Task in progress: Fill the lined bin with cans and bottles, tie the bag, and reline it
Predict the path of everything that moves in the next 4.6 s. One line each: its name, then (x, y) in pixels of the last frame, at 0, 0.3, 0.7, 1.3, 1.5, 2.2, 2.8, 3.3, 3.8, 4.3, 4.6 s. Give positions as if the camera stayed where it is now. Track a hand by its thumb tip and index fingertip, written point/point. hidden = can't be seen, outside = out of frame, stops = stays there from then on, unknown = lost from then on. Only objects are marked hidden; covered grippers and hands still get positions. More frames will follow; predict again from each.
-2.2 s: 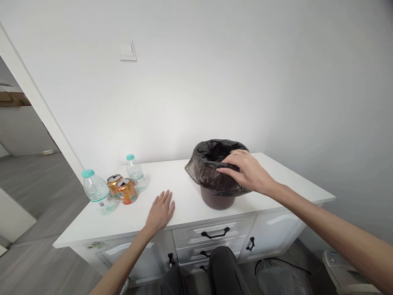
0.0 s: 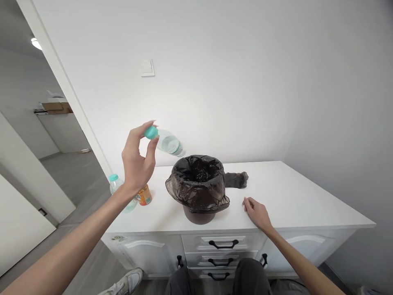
clear plastic bottle with teal cap: (167, 142) (192, 167) (193, 172) (188, 177) (186, 178) hidden hidden hidden hidden hidden hidden
clear plastic bottle with teal cap: (119, 188) (119, 188) (119, 188) (119, 188) (119, 188) (156, 183) (197, 177) hidden hidden hidden hidden
orange drink can: (144, 196) (144, 196) (144, 196) (144, 196) (144, 196) (144, 196) (144, 196) (144, 196) (147, 200) (149, 202) (144, 158)
left hand: (157, 142)/(154, 124) (191, 158)/(193, 148) (194, 171)/(196, 165) (192, 173)/(192, 176) (161, 168)/(162, 160) unknown

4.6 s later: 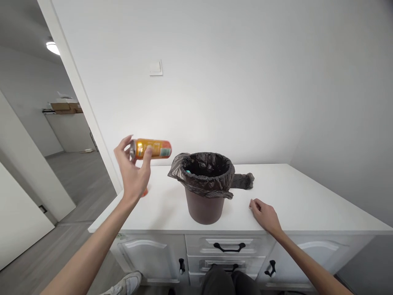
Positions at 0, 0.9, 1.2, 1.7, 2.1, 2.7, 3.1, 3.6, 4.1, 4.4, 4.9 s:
orange drink can: (152, 149) (206, 175) (206, 175) (206, 175) hidden hidden hidden hidden hidden hidden hidden
orange drink can: (144, 191) (147, 192) (147, 192) (195, 154) (212, 176) stops
right hand: (252, 202)/(252, 210) (252, 201)/(253, 210) (252, 202)/(253, 210) (252, 202)/(252, 211) (252, 202)/(253, 210) (253, 202)/(254, 210) (252, 203)/(253, 211) (243, 196)/(238, 200) (235, 175)/(238, 182) (231, 167)/(230, 172) (227, 170)/(233, 173)

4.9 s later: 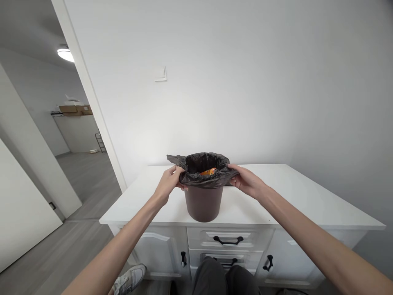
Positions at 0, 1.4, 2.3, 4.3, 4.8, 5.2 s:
translucent black trash bag: (205, 173) (203, 160) (204, 160) (199, 166) (203, 161) (204, 160)
left hand: (187, 168)/(184, 175) (149, 151)/(141, 150) (179, 145)/(183, 148) (201, 133)/(204, 137) (205, 151)/(193, 140) (200, 151)/(204, 152)
right hand: (224, 165)/(229, 168) (261, 148)/(269, 147) (227, 150)/(226, 150) (187, 151)/(189, 152) (195, 131)/(191, 146) (197, 131)/(201, 147)

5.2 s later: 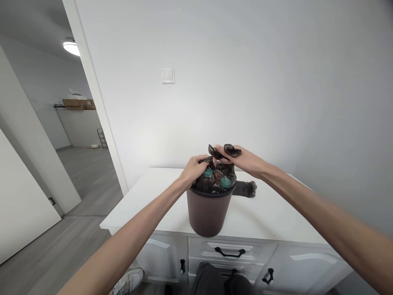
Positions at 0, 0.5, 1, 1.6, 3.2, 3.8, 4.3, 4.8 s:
brown plastic waste bin: (208, 205) (208, 205) (208, 205) (208, 205) (209, 199) (203, 186) (200, 183) (198, 183)
translucent black trash bag: (216, 175) (217, 175) (210, 178) (207, 181) (279, 146) (265, 193) (265, 202) (268, 202)
left hand: (211, 164)/(215, 165) (214, 163)/(214, 171) (211, 156)/(212, 161) (197, 161)/(193, 165) (207, 198)/(198, 188) (206, 187)/(200, 179) (203, 183)/(200, 170) (177, 193)/(171, 183)
right hand: (212, 147)/(214, 162) (222, 154)/(220, 154) (217, 161)/(209, 164) (219, 177)/(222, 172) (308, 129)/(309, 130) (285, 187)/(288, 185) (284, 200)/(286, 197) (282, 218)/(279, 210)

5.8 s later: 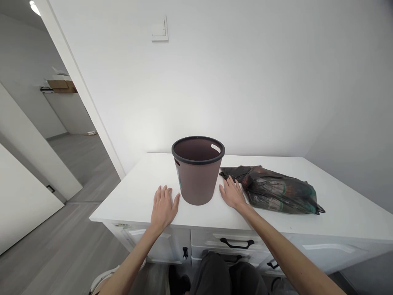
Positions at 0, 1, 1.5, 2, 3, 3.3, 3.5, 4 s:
spare black trash bag: (233, 173) (239, 223) (233, 225) (224, 226) (247, 262) (265, 274) (285, 271) (269, 249)
left hand: (179, 196)/(174, 190) (223, 234)/(223, 216) (216, 213)/(214, 216) (199, 221)/(196, 215) (219, 214)/(219, 232) (268, 262)/(244, 223) (233, 228)/(229, 209) (259, 182)/(274, 176)
right hand: (221, 186)/(223, 180) (290, 231)/(267, 211) (282, 276)/(275, 199) (289, 239)/(276, 213) outside/(312, 252) outside/(341, 275) outside (360, 275)/(354, 221)

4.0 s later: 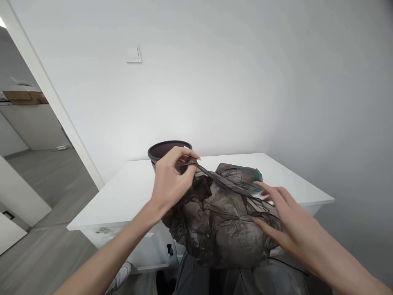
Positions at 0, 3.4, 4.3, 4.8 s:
spare black trash bag: (221, 219) (160, 175) (166, 177) (160, 173)
left hand: (190, 164)/(198, 160) (118, 164)/(125, 156) (145, 163)/(142, 163) (132, 162)/(130, 156)
right hand: (258, 215)/(257, 185) (147, 171)/(156, 170) (184, 147)/(173, 156) (181, 160)/(179, 151)

